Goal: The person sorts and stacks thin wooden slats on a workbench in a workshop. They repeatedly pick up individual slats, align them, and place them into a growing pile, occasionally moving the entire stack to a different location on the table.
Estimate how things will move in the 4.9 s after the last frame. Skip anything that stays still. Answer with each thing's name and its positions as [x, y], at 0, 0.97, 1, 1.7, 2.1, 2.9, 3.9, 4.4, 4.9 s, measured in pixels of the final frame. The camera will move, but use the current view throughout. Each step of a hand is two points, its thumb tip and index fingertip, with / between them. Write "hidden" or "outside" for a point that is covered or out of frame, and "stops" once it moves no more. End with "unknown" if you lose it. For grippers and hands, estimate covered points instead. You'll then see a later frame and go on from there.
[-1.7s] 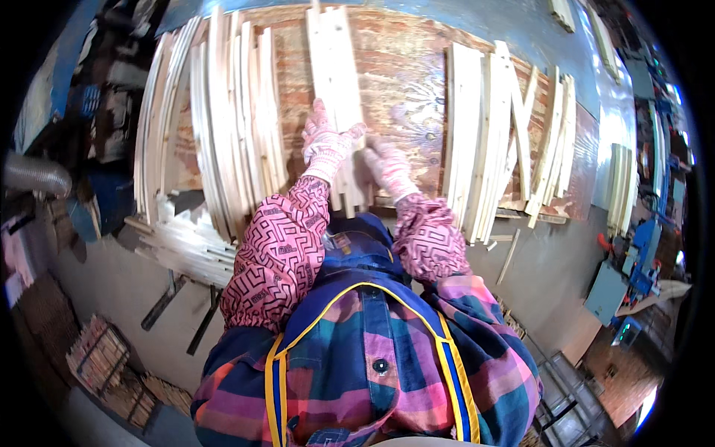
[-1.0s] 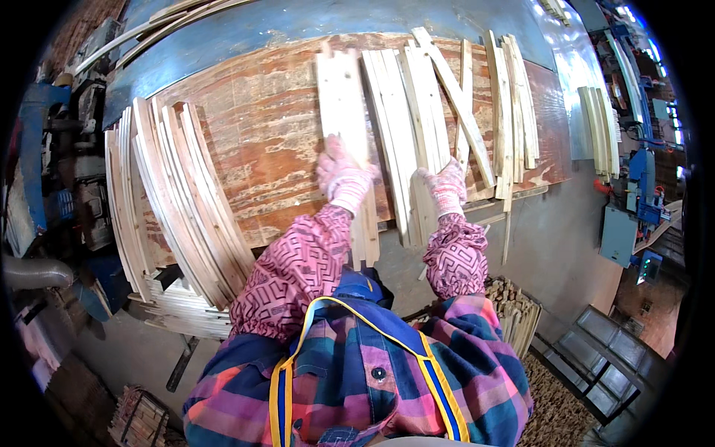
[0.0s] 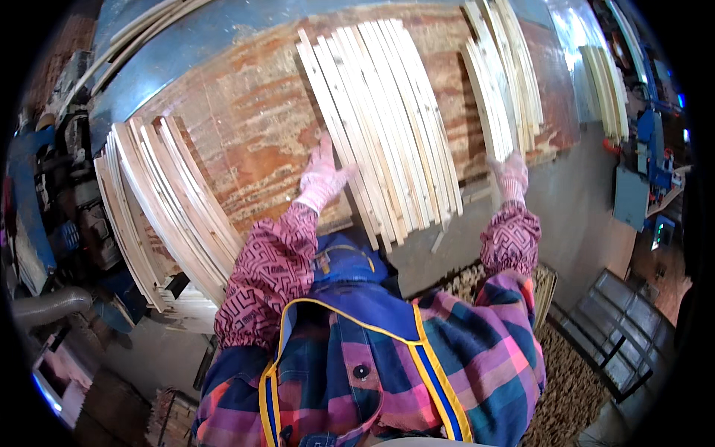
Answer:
bundle of pale wooden slats: [385, 132] [385, 132] [385, 132] [385, 132] [385, 132] [385, 132] [385, 132] [407, 147] [398, 149]
pale wooden slat: [489, 103] [506, 112] stops
pinkish wooden slat: hidden [367, 139] [372, 142] [372, 136] [373, 143] [214, 189] [226, 208] stops
left hand: [354, 168]/[322, 135] [346, 153]/[318, 126] [345, 152]/[317, 126] [389, 177]/[365, 137] [396, 164]/[391, 139] [247, 202]/[223, 198] [341, 206]/[330, 188] [349, 195]/[327, 183] [378, 209]/[323, 186]
right hand: [489, 161]/[512, 157] [396, 234]/[401, 233] [398, 236]/[404, 232] [398, 228]/[395, 229] [412, 230]/[409, 216] [342, 202]/[339, 185] [482, 171]/[478, 168] [463, 141]/[466, 135] [457, 150]/[473, 137]

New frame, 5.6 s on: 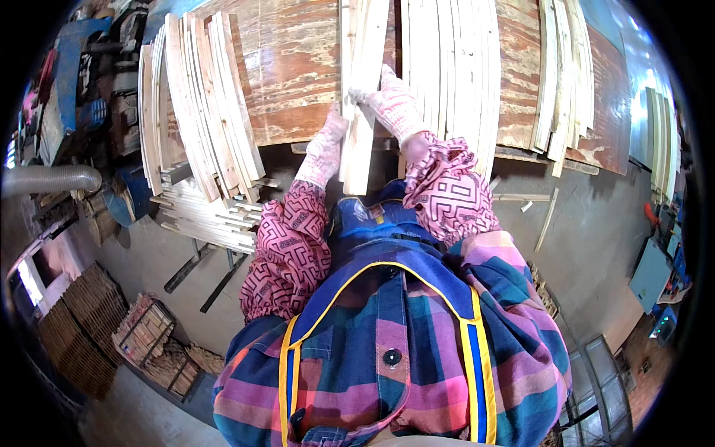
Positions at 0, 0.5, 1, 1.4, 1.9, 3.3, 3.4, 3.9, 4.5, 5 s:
bundle of pale wooden slats: [425, 73] [426, 70] [440, 66] [431, 72] [440, 80] [608, 239] [620, 269] [636, 286] [673, 263] hidden
flat pale wooden slat: [364, 89] [383, 91] [410, 85] [579, 94] [594, 107] hidden hidden hidden hidden hidden
left hand: [347, 128]/[346, 105] [358, 117]/[360, 98] [380, 112]/[371, 97] [362, 121]/[323, 98] [367, 108]/[350, 92] [514, 216]/[518, 184] [551, 236]/[556, 206] [608, 266]/[614, 247] [655, 249]/[656, 239] [671, 247]/[671, 237]
right hand: [353, 91]/[372, 74] [374, 85]/[375, 79] [405, 76]/[419, 68] [578, 95]/[592, 99] [504, 104]/[508, 93] [549, 274]/[582, 248] [565, 287]/[595, 270] [582, 304]/[591, 301] [645, 280]/[646, 279] [661, 276]/[662, 275]

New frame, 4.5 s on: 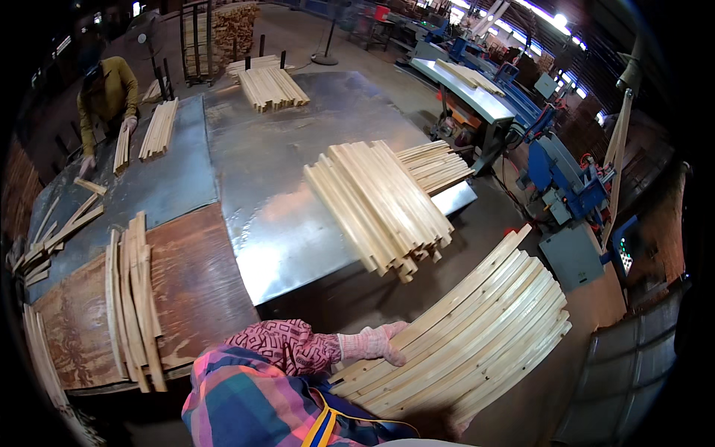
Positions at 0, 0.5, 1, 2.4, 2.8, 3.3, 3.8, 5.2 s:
bundle of pale wooden slats: [464, 335] [538, 244] [561, 200] [487, 120] [478, 115] [474, 98] stops
left hand: [404, 363]/[415, 338] [514, 266]/[509, 252] [543, 207]/[540, 201] [492, 117]/[477, 115] [483, 110]/[475, 111] [487, 181]/[485, 188] [520, 264]/[520, 264] [448, 343]/[452, 343]
right hand: [460, 396]/[477, 380] [545, 303]/[550, 293] [565, 240]/[569, 240] [507, 118]/[501, 115] [497, 110]/[493, 109] [507, 93]/[503, 90] [517, 214]/[510, 220] [456, 191]/[453, 196]

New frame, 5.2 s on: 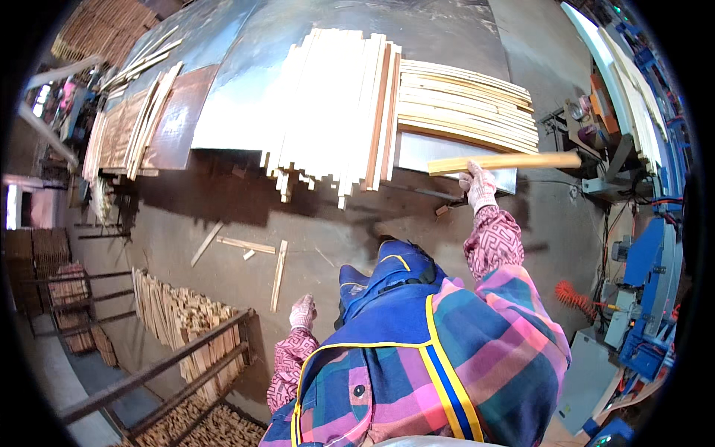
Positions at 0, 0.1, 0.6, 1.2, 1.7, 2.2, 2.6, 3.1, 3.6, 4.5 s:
yellowish wooden slat: [505, 162] [502, 174] [475, 144] hidden hidden hidden hidden hidden hidden hidden
left hand: [308, 295]/[311, 300] [310, 285]/[314, 291] [309, 253]/[310, 254] [251, 293]/[254, 291] [243, 294]/[244, 293] [152, 234]/[152, 230] [147, 242]/[148, 243] [113, 211]/[118, 213] [89, 180]/[89, 181] [95, 199]/[96, 196]
right hand: [471, 161]/[468, 165] [469, 163]/[465, 168] [430, 150]/[435, 157] [262, 118]/[266, 127] [189, 207]/[191, 201] [139, 165]/[142, 165] [125, 165]/[127, 163] [111, 169]/[114, 169] [97, 160]/[100, 159] [104, 173]/[105, 175]

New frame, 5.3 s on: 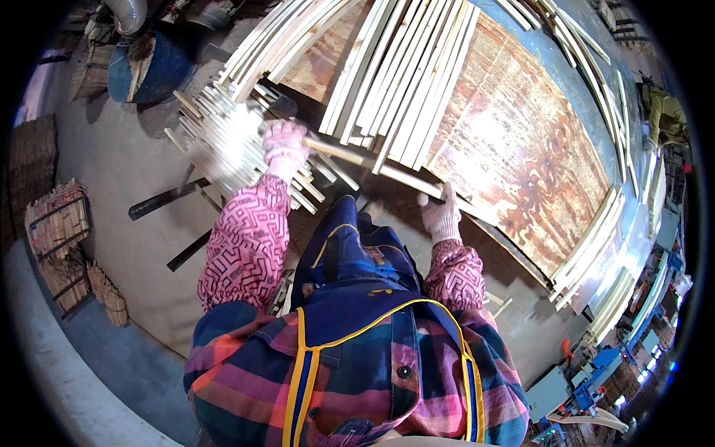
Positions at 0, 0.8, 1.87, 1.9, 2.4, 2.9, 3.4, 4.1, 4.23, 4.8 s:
bundle of thin wooden slats: [402, 78] [402, 78] [417, 58] [412, 57] [404, 74] [413, 93] [494, 176] [546, 351] [546, 357] [567, 363]
thin pale wooden slat: [385, 170] [466, 167] [457, 87] [456, 86] [449, 101] [466, 101] [524, 196] [535, 366] [532, 374] [555, 381]
left hand: [309, 153]/[302, 134] [382, 174]/[377, 143] [421, 72]/[389, 20] [416, 73]/[385, 18] [345, 51]/[325, 34] [353, 88]/[363, 95] [436, 133]/[447, 141] [557, 321]/[552, 314] [560, 333]/[553, 327] [575, 349]/[570, 345]
right hand: [448, 183]/[444, 187] [461, 156]/[465, 149] [428, 86]/[459, 88] [429, 86]/[459, 88] [428, 88]/[460, 86] [435, 132]/[443, 131] [483, 225]/[498, 215] [525, 361]/[524, 357] [524, 363]/[524, 362] [546, 371]/[546, 371]

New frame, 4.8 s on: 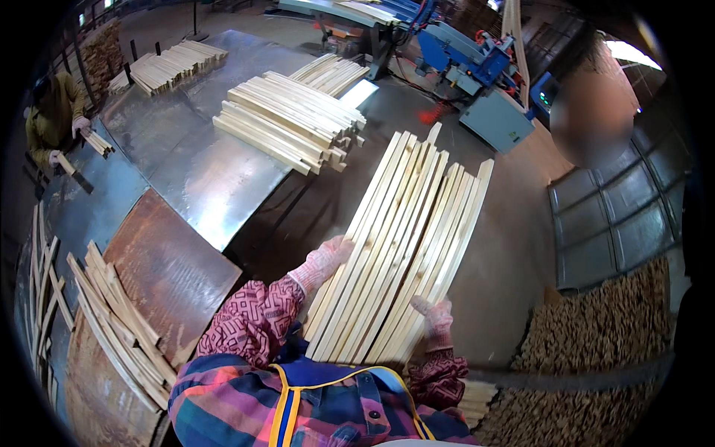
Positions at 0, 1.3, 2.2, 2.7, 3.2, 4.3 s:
bundle of thin wooden slats: [393, 248] [393, 78] [360, 67] [360, 72] [360, 64] [352, 64]
thin pale wooden slat: [452, 251] [414, 84] [377, 82] [379, 87] [379, 79] [378, 81]
left hand: [350, 242]/[355, 245] [369, 86]/[360, 87] [336, 64]/[335, 72] [338, 70]/[331, 75] [360, 68]/[345, 62] [330, 70]/[319, 66]
right hand: [415, 300]/[427, 284] [411, 103]/[409, 97] [363, 90]/[373, 100] [372, 98]/[374, 105] [368, 92]/[374, 99] [369, 91]/[376, 96]

